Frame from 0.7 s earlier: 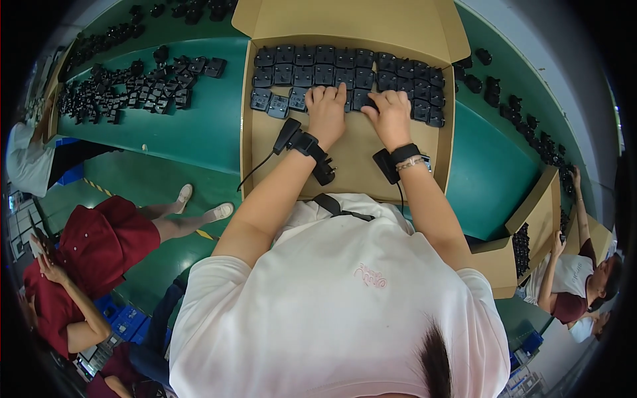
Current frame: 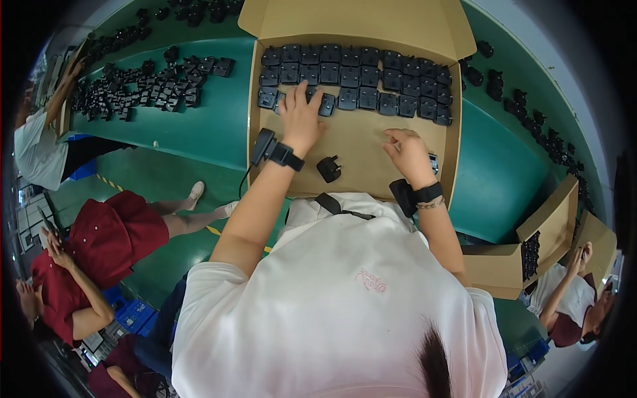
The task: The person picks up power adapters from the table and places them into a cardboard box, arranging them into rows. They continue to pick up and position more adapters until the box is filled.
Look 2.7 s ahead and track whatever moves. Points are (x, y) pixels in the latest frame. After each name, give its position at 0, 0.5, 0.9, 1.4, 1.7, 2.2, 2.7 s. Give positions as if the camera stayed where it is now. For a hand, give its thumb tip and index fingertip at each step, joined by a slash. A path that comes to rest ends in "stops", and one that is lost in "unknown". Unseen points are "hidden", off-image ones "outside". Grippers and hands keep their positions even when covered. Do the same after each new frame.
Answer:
left hand: (321, 122)/(319, 89) (328, 113)/(325, 87) (330, 112)/(325, 87) (308, 121)/(298, 89) (305, 114)/(299, 89) (308, 113)/(305, 89) (312, 112)/(310, 89)
right hand: (387, 145)/(389, 134) (380, 133)/(381, 122) (357, 111)/(355, 95) (367, 118)/(366, 105) (367, 124)/(366, 113) (358, 125)/(356, 110) (332, 117)/(329, 102)

